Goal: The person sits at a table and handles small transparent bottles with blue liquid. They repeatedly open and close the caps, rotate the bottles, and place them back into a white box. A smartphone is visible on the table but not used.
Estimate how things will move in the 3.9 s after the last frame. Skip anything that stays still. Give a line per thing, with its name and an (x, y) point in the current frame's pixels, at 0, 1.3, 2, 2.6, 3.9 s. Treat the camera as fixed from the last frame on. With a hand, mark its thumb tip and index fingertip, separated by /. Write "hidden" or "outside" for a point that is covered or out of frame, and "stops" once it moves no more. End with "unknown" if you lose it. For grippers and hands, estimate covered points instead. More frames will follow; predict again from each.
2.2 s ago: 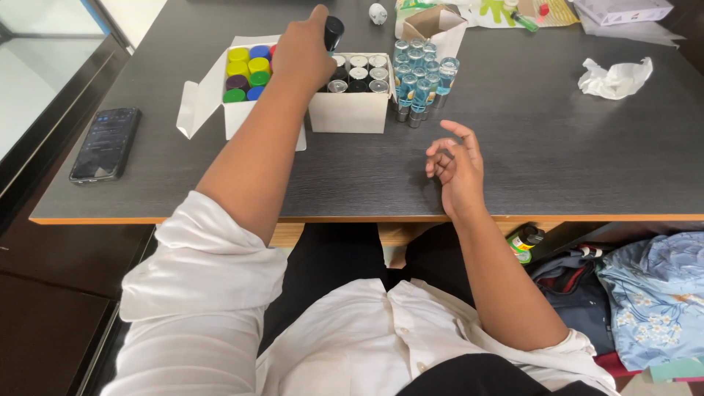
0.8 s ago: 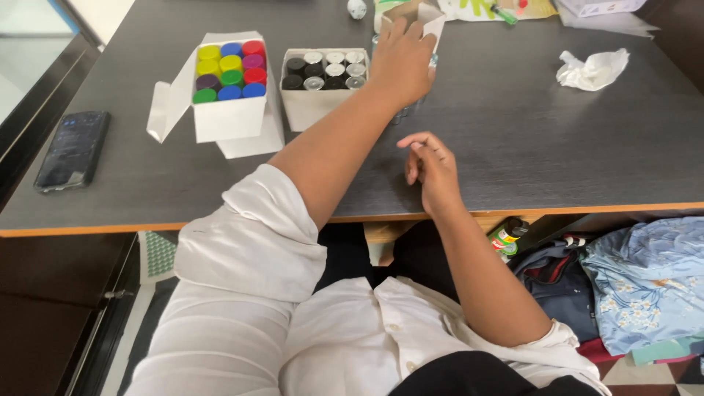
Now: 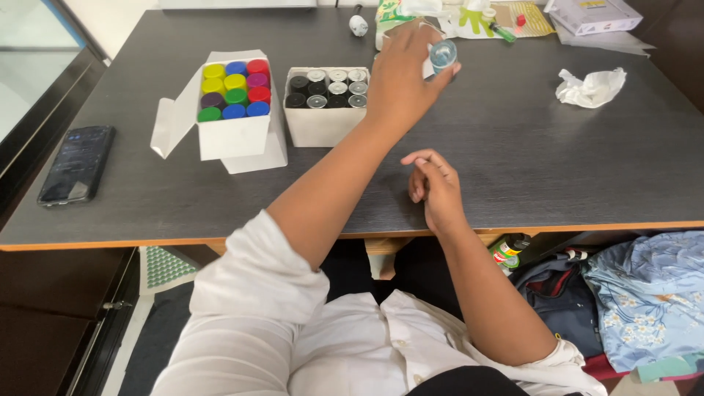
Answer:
clear glass bottle of blue liquid: (442, 56) (358, 180) (354, 193) (355, 193) (346, 190)
shiny silver bottle cap: hidden (387, 166) (388, 188) (389, 185) (385, 175)
left hand: (453, 67)/(437, 53) (363, 193)/(355, 169) (353, 183)/(360, 171) (362, 201)/(366, 185) (357, 195)/(351, 166)
right hand: (420, 159)/(404, 165) (396, 156)/(397, 184) (383, 167)/(376, 171) (394, 160)/(384, 174) (370, 173)/(378, 170)

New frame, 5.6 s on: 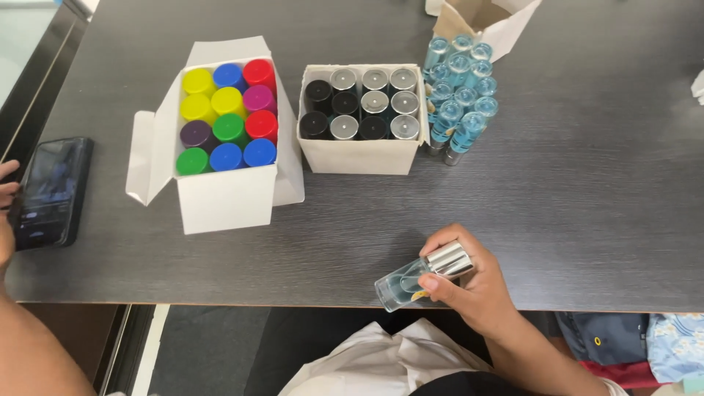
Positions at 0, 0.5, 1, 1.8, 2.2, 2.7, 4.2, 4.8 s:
shiny silver bottle cap: (449, 261) (455, 255) (459, 255) (459, 256) (459, 257) (459, 256) (456, 254) (433, 252)
right hand: (420, 275)/(425, 258) (426, 266)/(431, 253) (433, 266)/(437, 253) (433, 267)/(436, 253) (435, 267)/(436, 255) (435, 267)/(435, 254) (430, 260)/(433, 250) (407, 257)/(414, 255)

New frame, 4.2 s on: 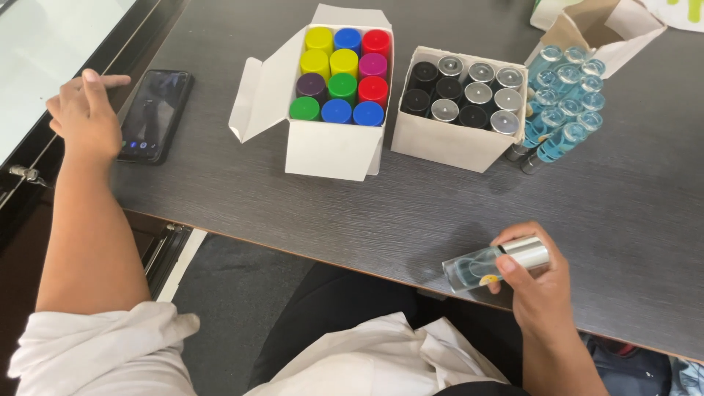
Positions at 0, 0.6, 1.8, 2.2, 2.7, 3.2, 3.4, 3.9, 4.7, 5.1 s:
clear glass bottle of blue liquid: (473, 270) (452, 269) (495, 253) (496, 255) (492, 255) (468, 263) (457, 266) (480, 257) (459, 282) (456, 275)
shiny silver bottle cap: (525, 254) (501, 249) (547, 242) (552, 247) (558, 253) (523, 265) (512, 282) (512, 290) stops
left hand: (86, 74)/(135, 86) (81, 90)/(128, 108) (489, 246)/(496, 255) (498, 281)/(495, 240) (488, 275)/(497, 241) (464, 241)/(473, 229) (454, 234)/(470, 229) (472, 252)/(478, 231) (486, 308)/(524, 286) (495, 299)/(513, 280)
right hand: (497, 256)/(498, 248) (474, 249)/(479, 249) (531, 231)/(521, 230) (539, 235)/(526, 243) (552, 240)/(534, 241) (501, 255)/(507, 243) (477, 272)/(486, 273) (506, 256)/(490, 271) (475, 272)/(480, 282) (474, 277)/(479, 288)

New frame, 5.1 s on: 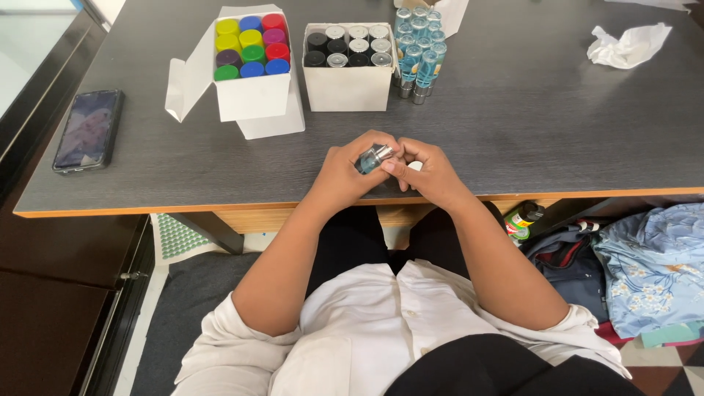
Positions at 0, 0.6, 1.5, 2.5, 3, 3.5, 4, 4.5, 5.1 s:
clear glass bottle of blue liquid: (368, 161) (370, 165) (370, 169) (385, 148) (397, 145) (393, 145) (391, 151) (387, 151) (392, 160)
left hand: (397, 164)/(402, 142) (394, 167)/(405, 146) (393, 172)/(407, 149) (383, 152)/(387, 118) (393, 156)/(388, 114) (389, 158)/(394, 118) (396, 161)/(399, 136) (386, 163)/(397, 142) (381, 148)/(386, 124)
right hand: (384, 162)/(392, 173) (384, 160)/(393, 172) (384, 160)/(393, 169) (414, 135)/(403, 156) (427, 129)/(411, 152) (426, 129)/(411, 153) (422, 133)/(406, 156) stops

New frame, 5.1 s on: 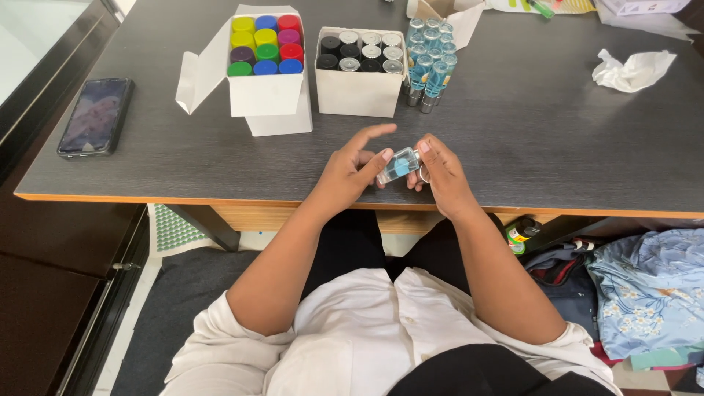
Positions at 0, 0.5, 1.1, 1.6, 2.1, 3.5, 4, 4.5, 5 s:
clear glass bottle of blue liquid: (398, 165) (391, 153) (392, 147) (388, 156) (387, 154) (397, 148) (390, 148) (391, 149) (391, 153)
left hand: (388, 152)/(394, 129) (387, 158)/(369, 113) (386, 154)/(372, 114) (371, 141)/(361, 114) (370, 141)/(354, 110) (386, 158)/(379, 116) (378, 149)/(376, 118) (379, 161)/(382, 119) (382, 151)/(385, 124)
right hand: (424, 142)/(411, 163) (420, 143)/(413, 165) (424, 142)/(409, 158) (417, 145)/(406, 158) (415, 145)/(406, 159) (428, 140)/(415, 145) stops

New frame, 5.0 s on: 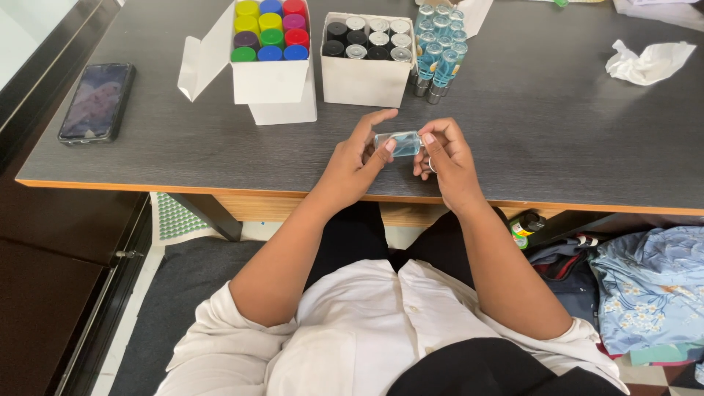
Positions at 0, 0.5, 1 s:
shiny silver bottle cap: (431, 165) (430, 166) (455, 152)
left hand: (389, 142)/(393, 114) (394, 157)/(395, 113) (402, 166)/(408, 129)
right hand: (429, 135)/(421, 134) (428, 135)/(423, 134) (479, 122)/(466, 125)

